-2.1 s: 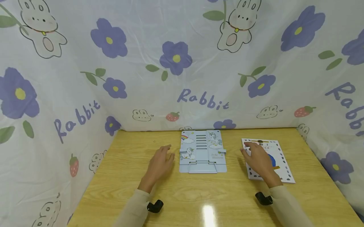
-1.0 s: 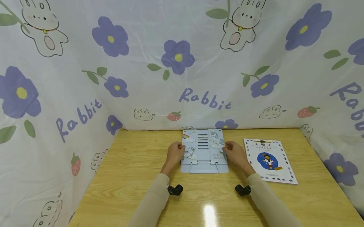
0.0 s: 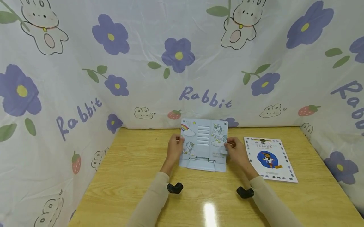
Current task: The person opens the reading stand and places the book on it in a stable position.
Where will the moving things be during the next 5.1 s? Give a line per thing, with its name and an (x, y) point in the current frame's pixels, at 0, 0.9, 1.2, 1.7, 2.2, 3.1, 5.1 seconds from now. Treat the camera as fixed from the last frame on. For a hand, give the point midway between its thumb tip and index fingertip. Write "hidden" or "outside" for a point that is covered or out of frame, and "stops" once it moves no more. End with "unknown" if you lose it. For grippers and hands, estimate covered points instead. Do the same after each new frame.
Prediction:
light blue unicorn reading stand: (204, 143) (197, 147) (195, 149) stops
right hand: (220, 141) (211, 155) (206, 163) (200, 168) (205, 159) (202, 155) (193, 154)

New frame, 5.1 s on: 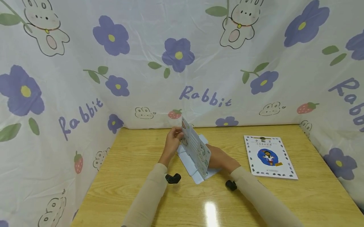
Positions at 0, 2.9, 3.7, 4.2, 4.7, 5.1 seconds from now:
light blue unicorn reading stand: (195, 150) (204, 151) (204, 150) (207, 148) (206, 144) (206, 141)
left hand: (178, 130) (186, 131) (186, 132) (184, 134) (182, 137) (181, 138)
right hand: (194, 153) (213, 147) (213, 161) (220, 153) (223, 140) (221, 135)

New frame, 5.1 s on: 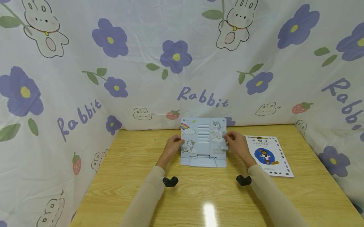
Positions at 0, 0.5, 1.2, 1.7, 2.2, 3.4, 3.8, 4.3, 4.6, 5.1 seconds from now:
left hand: (179, 139) (180, 138) (173, 133) (186, 134) (210, 142) (238, 160) (241, 160) (240, 158) (241, 159) (243, 163)
right hand: (219, 135) (218, 132) (225, 133) (246, 136) (267, 140) (277, 155) (277, 155) (277, 157) stops

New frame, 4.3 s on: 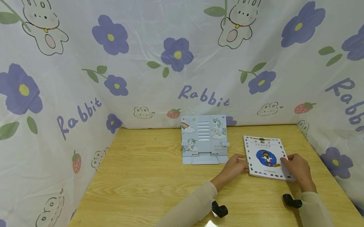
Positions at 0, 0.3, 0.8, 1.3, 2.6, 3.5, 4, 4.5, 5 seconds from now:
white picture book: (268, 158) (267, 159) (266, 161) (265, 159) (253, 142) (230, 129) (216, 126) (207, 121) (204, 120)
left hand: (241, 158) (242, 159) (244, 163) (242, 158) (227, 141) (205, 131) (193, 128) (184, 124) (181, 123)
right hand: (279, 158) (278, 159) (277, 159) (279, 156) (265, 140) (242, 128) (227, 123) (218, 120) (214, 118)

